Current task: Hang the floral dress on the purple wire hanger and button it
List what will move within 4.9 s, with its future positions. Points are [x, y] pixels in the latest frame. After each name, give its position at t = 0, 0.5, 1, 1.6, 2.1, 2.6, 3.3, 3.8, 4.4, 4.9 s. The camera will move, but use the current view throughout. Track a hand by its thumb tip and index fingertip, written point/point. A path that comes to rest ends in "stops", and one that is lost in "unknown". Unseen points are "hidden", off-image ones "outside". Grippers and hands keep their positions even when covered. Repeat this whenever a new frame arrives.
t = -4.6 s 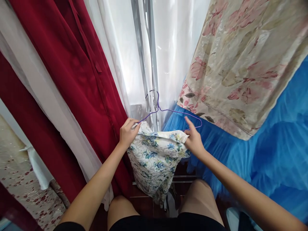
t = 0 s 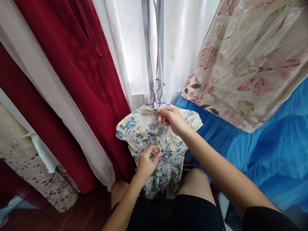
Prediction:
white dress with blue floral print: [161, 142] [156, 144] [163, 149] [173, 165] [171, 146] [160, 142] [156, 137] [159, 140] [164, 138] [123, 180]
purple wire hanger: [155, 104] [155, 104] [155, 104] [155, 104] [155, 104] [155, 104] [155, 104] [153, 105] [149, 96] [114, 130]
left hand: [160, 153]/[159, 150] [143, 104]/[144, 106] [130, 133]/[131, 136] [174, 158]/[177, 150] [158, 147]/[153, 151] [123, 128]/[125, 128] [127, 120]/[128, 116] [131, 112]/[136, 106] [134, 103]/[128, 111] [133, 104]/[133, 122]
right hand: [156, 110]/[157, 114] [155, 121]/[160, 125] [161, 140]/[165, 142] [174, 139]/[173, 140] [168, 109]/[169, 110] [171, 114]/[168, 113] [169, 113]/[170, 113] [171, 112]/[170, 113] [195, 93]/[194, 101] [160, 131]/[155, 120]

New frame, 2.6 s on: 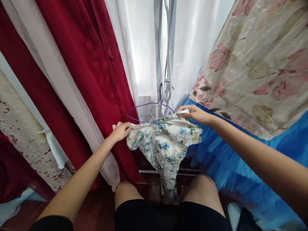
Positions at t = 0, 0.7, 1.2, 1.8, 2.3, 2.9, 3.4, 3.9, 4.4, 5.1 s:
white dress with blue floral print: [166, 144] [163, 140] [165, 143] [171, 141] [129, 181] [170, 151] [171, 153] [176, 159] [165, 152] [176, 144]
purple wire hanger: [160, 109] [160, 109] [163, 107] [161, 98] [125, 130] [179, 101] [174, 103] [174, 108] stops
left hand: [130, 129]/[131, 129] [133, 121]/[134, 117] [138, 113]/[143, 107] [142, 104]/[136, 112] [141, 105]/[140, 123] [129, 132]/[145, 129] [152, 155]/[148, 147] [164, 170]/[160, 163] [157, 172]/[155, 165] [174, 167]/[174, 163]
right hand: [179, 117]/[176, 115] [178, 115]/[178, 115] [179, 115]/[178, 115] [206, 96]/[204, 104] [168, 133]/[163, 123] [212, 116]/[210, 122] [210, 113]/[210, 118] [214, 120]/[217, 115] [169, 155]/[170, 163] [177, 165]/[177, 173]

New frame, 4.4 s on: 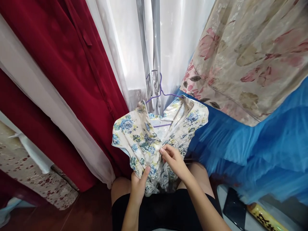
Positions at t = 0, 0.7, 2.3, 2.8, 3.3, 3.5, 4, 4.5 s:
white dress with blue floral print: [156, 146] [167, 137] [168, 148] [192, 152] [183, 201] [183, 193] [172, 160] [156, 139]
left hand: [150, 167]/[147, 160] [166, 159]/[166, 156] [142, 136]/[141, 140] [182, 149]/[184, 152] [174, 209]/[171, 206] [162, 181]/[161, 187] [144, 157]/[139, 164] [121, 121]/[125, 120]
right hand: [160, 149]/[162, 156] [168, 158]/[168, 166] [180, 136]/[179, 140] unknown

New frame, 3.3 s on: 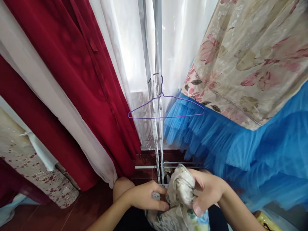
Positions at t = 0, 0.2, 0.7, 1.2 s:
white dress with blue floral print: [180, 202] [180, 193] [171, 161] [156, 141]
left hand: [172, 210]/[170, 207] [160, 181]/[160, 187] [144, 158]/[139, 164] [123, 122]/[127, 121]
right hand: [196, 216]/[190, 202] [190, 200]/[184, 191] [183, 123]/[181, 119] [170, 121]/[173, 123]

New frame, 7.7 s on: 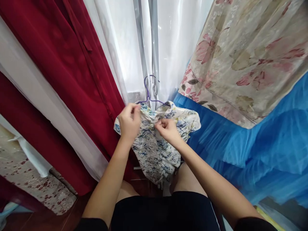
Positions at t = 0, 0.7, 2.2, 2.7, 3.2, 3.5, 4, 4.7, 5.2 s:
white dress with blue floral print: [156, 144] [169, 150] [159, 145] [153, 135] [155, 141] [159, 142] [135, 164] [147, 171] [157, 146]
purple wire hanger: [149, 103] [149, 103] [149, 103] [149, 103] [148, 101] [145, 96] [104, 129] [152, 125] [156, 97]
left hand: [137, 106]/[139, 110] [142, 134]/[142, 140] [129, 142]/[128, 146] [120, 113]/[121, 111] [122, 108]/[121, 112] [122, 104]/[123, 111] [107, 111]/[113, 124] unknown
right hand: [156, 126]/[159, 130] [174, 144]/[176, 150] [163, 108]/[164, 111] [165, 107]/[166, 109] [184, 119]/[180, 123] [185, 106]/[182, 111] [169, 186]/[152, 176] [197, 133]/[194, 138] [194, 105]/[185, 109]

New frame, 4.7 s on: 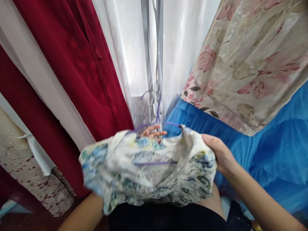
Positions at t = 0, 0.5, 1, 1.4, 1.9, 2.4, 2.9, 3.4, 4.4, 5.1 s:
white dress with blue floral print: [149, 173] [159, 150] [160, 155] [155, 151] [158, 151] [166, 143] [159, 143] [168, 144] [171, 150] [181, 177]
purple wire hanger: [156, 128] [161, 102] [163, 107] [165, 107] stops
right hand: [199, 138]/[196, 143] [196, 111]/[187, 114] [201, 113]/[201, 111] [161, 159]/[166, 167] [164, 165]/[167, 171] [169, 154]/[170, 159] [169, 115]/[168, 118] [170, 121]/[173, 126] [172, 139]/[174, 145] [188, 159]/[169, 157]

